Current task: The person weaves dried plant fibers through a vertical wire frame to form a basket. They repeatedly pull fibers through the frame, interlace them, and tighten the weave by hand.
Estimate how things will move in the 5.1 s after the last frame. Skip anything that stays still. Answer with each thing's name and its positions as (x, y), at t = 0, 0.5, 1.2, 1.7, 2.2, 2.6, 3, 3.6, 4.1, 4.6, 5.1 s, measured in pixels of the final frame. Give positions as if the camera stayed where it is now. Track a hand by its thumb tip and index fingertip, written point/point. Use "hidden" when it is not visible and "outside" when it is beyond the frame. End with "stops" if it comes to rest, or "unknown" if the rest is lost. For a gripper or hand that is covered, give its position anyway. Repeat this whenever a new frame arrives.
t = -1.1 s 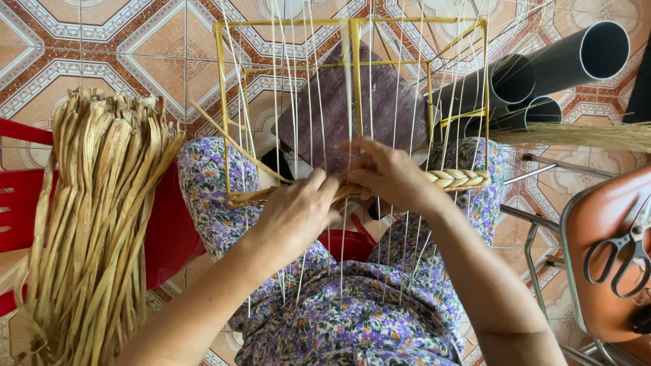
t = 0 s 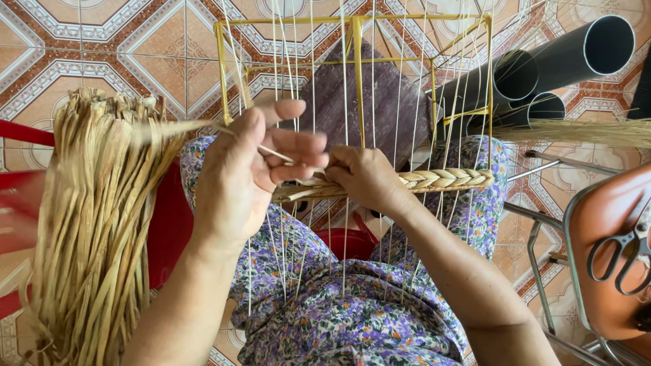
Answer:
dried fiber strand: (198, 125) (149, 220) (174, 218) (243, 231) (243, 231) (243, 231) (243, 231) (243, 231) hidden hidden hidden
short dried fiber strand: (245, 94) (261, 122) (282, 160) (261, 121) (174, 190) (165, 210) (165, 210) (165, 210) (165, 210) (165, 210) (177, 207)
long dried fiber strand: hidden hidden hidden hidden hidden hidden (167, 129) (43, 195) (147, 250) (161, 268) (164, 263)
left hand: (266, 131)/(297, 120) (294, 198)/(280, 182) (304, 165)/(301, 168) (314, 168)/(318, 173) (283, 194)/(269, 195) (170, 166)/(164, 160) (168, 140)/(159, 145) (233, 142)/(215, 127) (311, 193)/(304, 177) (303, 183)/(300, 176) (317, 185)/(306, 179)
right hand: (328, 170)/(330, 169) (325, 170)/(329, 161) (315, 171)/(317, 166) (315, 167)/(315, 169) (310, 177)/(313, 170) (337, 172)/(332, 146) (362, 174)/(352, 164) (343, 172)/(329, 161) (330, 184)/(326, 177) (331, 179)/(330, 177) (327, 201)/(330, 195)

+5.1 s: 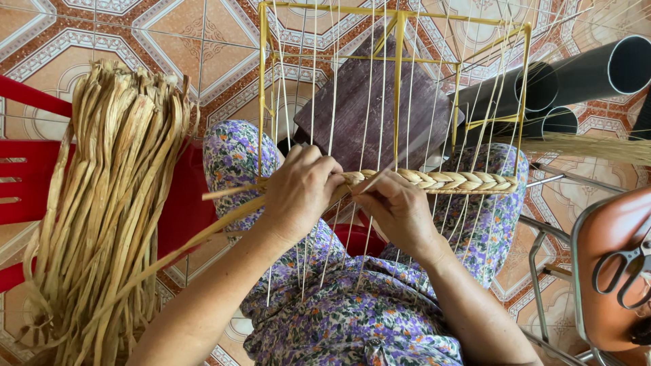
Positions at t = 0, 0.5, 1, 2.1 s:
short dried fiber strand: (236, 190) (255, 167) (289, 167) (274, 182)
long dried fiber strand: (188, 245) (184, 245) (128, 138) (234, 246)
left hand: (345, 180)/(334, 173) (317, 195)/(330, 167) (282, 149)/(271, 146) (264, 186)/(249, 182)
right hand: (357, 197)/(360, 192) (345, 150)/(349, 146) (327, 166)/(330, 161) (327, 164)/(332, 160)

